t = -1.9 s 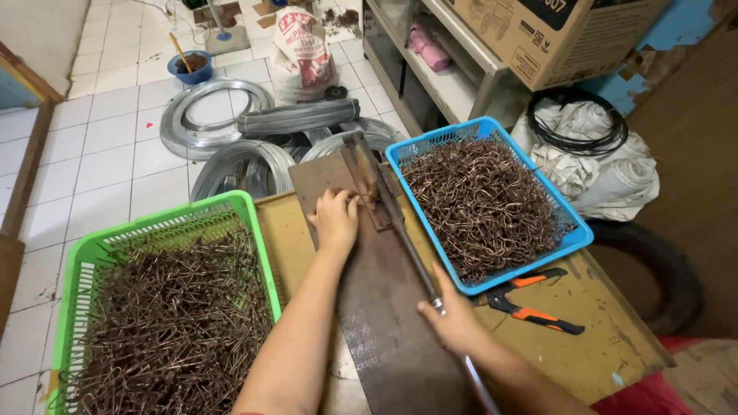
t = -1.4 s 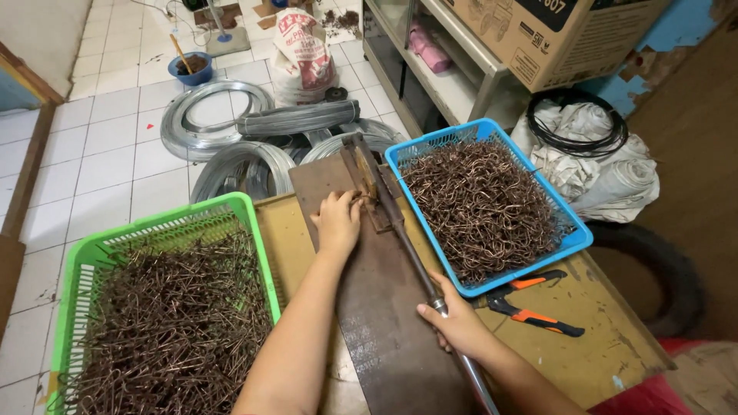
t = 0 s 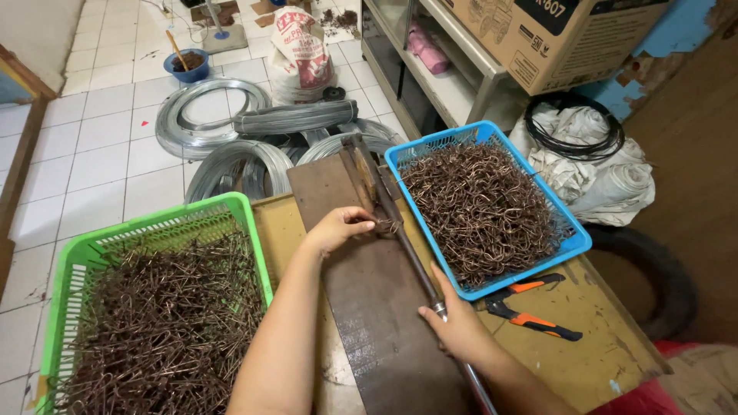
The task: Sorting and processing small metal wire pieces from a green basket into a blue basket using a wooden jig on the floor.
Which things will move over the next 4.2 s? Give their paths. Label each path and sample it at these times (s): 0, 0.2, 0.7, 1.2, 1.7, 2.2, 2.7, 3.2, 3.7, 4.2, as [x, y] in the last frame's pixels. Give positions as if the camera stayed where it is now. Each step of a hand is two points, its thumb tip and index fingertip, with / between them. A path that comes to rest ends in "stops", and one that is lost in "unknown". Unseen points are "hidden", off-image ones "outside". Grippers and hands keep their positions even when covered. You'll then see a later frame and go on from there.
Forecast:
small copper-colored wire piece: [386, 226] [386, 228] [416, 237] hidden hidden hidden hidden hidden hidden hidden
small copper-colored wire piece: hidden hidden hidden hidden hidden hidden hidden hidden [188, 261] [270, 244]
left hand: [371, 227]/[374, 222] [372, 231]/[376, 227] [417, 247]/[420, 242] [472, 208]/[458, 161] [256, 241]/[223, 223] [240, 278]/[236, 275] [240, 275]/[239, 276] [231, 285]/[222, 289] [195, 252]/[204, 249] [269, 265]/[273, 247]
right hand: [422, 313]/[436, 263] [428, 311]/[427, 264] [428, 313]/[421, 264] [428, 317]/[424, 269] [423, 312]/[420, 264] stops

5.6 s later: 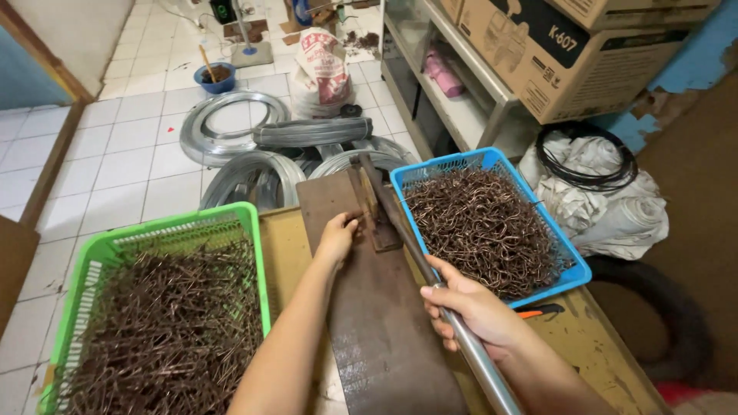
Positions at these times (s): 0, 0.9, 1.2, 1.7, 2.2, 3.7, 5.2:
long metal jig lever: [431, 277] [430, 288] [432, 292] [441, 293] [437, 295] [430, 302] [429, 315]
small copper-colored wire piece: [360, 218] [366, 213] [365, 213] [372, 215] [372, 213] [372, 217] [376, 223]
left hand: [354, 223]/[362, 213] [360, 218]/[355, 203] [360, 217]/[356, 202] [365, 220]/[361, 206] [366, 218]/[361, 207] [368, 218]/[366, 217] [461, 283]/[463, 247]
right hand: [428, 291]/[420, 258] [426, 304]/[421, 274] [430, 309]/[425, 277] [440, 311]/[434, 277] [436, 312]/[431, 277] [424, 319]/[425, 286] [424, 338]/[435, 278]

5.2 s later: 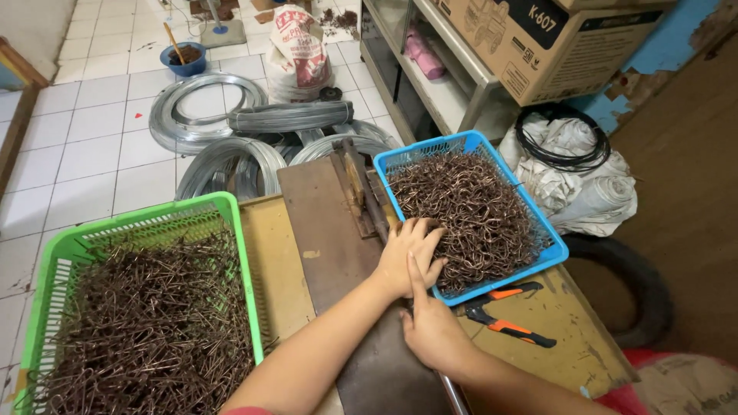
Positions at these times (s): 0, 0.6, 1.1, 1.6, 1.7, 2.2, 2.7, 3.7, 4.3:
left hand: [441, 261]/[443, 226] [443, 265]/[444, 221] [449, 262]/[445, 216] [447, 264]/[443, 223] [447, 265]/[443, 224] [353, 208]/[333, 182] [347, 201]/[346, 197] stops
right hand: [405, 315]/[415, 257] [405, 314]/[418, 260] [406, 313]/[418, 260] [409, 316]/[421, 265] [409, 316]/[420, 264] [412, 313]/[408, 265] [401, 312]/[405, 263] stops

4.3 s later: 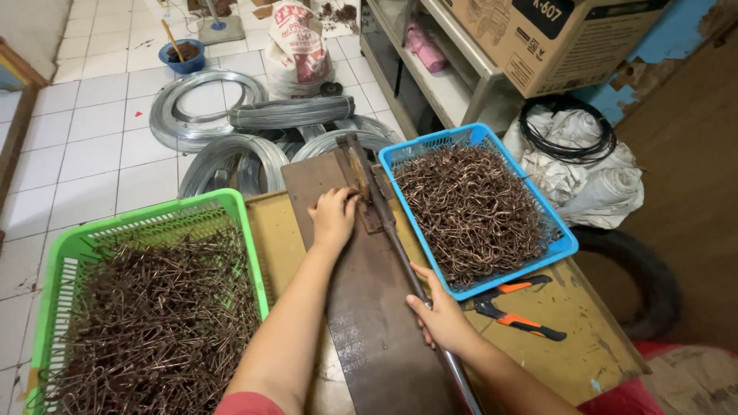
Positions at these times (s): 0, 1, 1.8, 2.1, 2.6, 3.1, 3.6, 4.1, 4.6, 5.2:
long metal jig lever: [416, 286] [427, 266] [419, 288] [416, 285] [412, 283] [415, 281] [417, 288] [418, 294] [407, 280] [411, 286]
small copper-colored wire piece: [361, 198] [381, 234] [370, 208] [392, 219] [504, 231] hidden hidden hidden hidden hidden
left hand: [356, 199]/[355, 193] [374, 238]/[379, 236] [363, 212]/[367, 202] [384, 224]/[388, 216] [490, 239]/[491, 236] [536, 235]/[539, 219] [416, 236]/[387, 193] [190, 283]/[167, 281] [213, 292]/[217, 277] [222, 265]/[228, 261]
right hand: [410, 300]/[412, 262] [422, 288]/[428, 246] [415, 306]/[420, 275] [414, 305]/[419, 277] [412, 309]/[418, 276] [427, 309]/[427, 297] [412, 311]/[419, 281] [412, 319]/[421, 290] [403, 308]/[408, 290] [403, 310]/[413, 283]

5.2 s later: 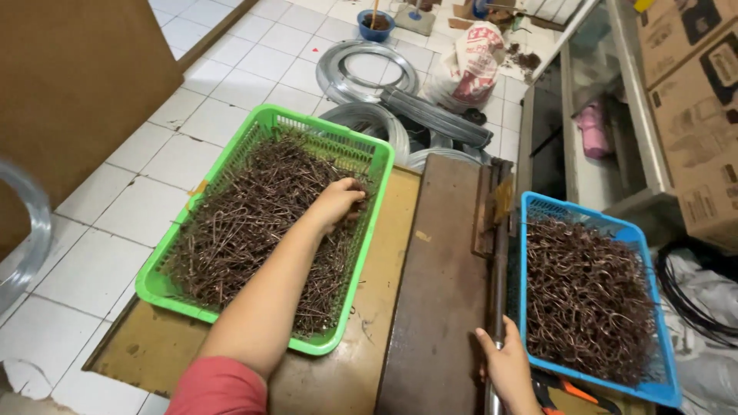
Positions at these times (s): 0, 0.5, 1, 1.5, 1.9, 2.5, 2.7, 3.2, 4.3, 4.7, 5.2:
long metal jig lever: [499, 318] [517, 316] [551, 291] [554, 297] [552, 299] [532, 311] [528, 313] [521, 314] [518, 314] [510, 316] [504, 315]
small copper-colored wire piece: [363, 193] [408, 204] [481, 213] [487, 219] [492, 217] [492, 216] [491, 216] [491, 217] [511, 214] stops
left hand: [361, 194]/[366, 194] [407, 206]/[410, 204] [478, 213]/[475, 213] [481, 218]/[490, 210] [487, 213]/[489, 207] [489, 213]/[491, 206] [489, 212]/[491, 206] [489, 213]/[491, 206] [570, 327]/[587, 301] [556, 339]/[591, 289] [557, 339]/[588, 287]
right hand: [481, 333]/[500, 317] [505, 334]/[523, 297] [542, 310]/[552, 275] [545, 314]/[551, 276] [542, 313]/[550, 279] [519, 326]/[537, 294] [514, 327]/[531, 296] [508, 327]/[527, 298] [499, 332]/[542, 296] [494, 332]/[534, 299] [493, 332]/[533, 301]

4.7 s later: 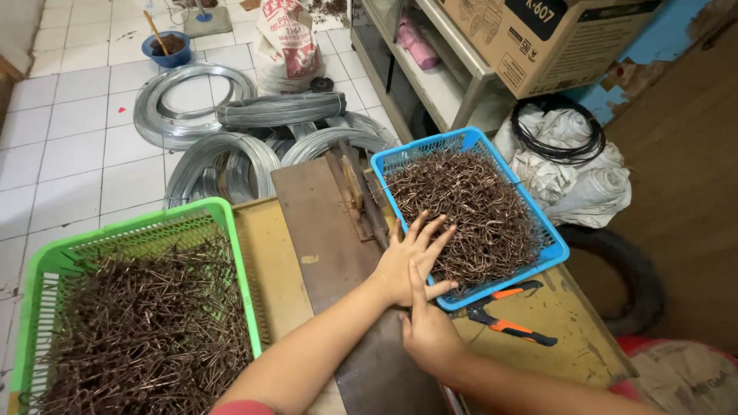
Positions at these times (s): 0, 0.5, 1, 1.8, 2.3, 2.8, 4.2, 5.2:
long metal jig lever: [407, 295] [404, 297] [405, 296] [410, 297] [420, 270] [424, 285] [420, 294] [412, 287]
left hand: [453, 288]/[452, 226] [455, 285]/[450, 224] [455, 286]/[451, 227] [347, 206]/[347, 203] [346, 206]/[348, 204] [344, 221]/[347, 224] [550, 235]/[558, 200] [194, 305]/[184, 274]
right hand: [404, 318]/[417, 265] [404, 318]/[419, 265] [406, 316]/[420, 267] [405, 321]/[415, 274] [418, 297]/[421, 244] [420, 313]/[425, 261] [418, 319]/[414, 308] [408, 316]/[416, 288]

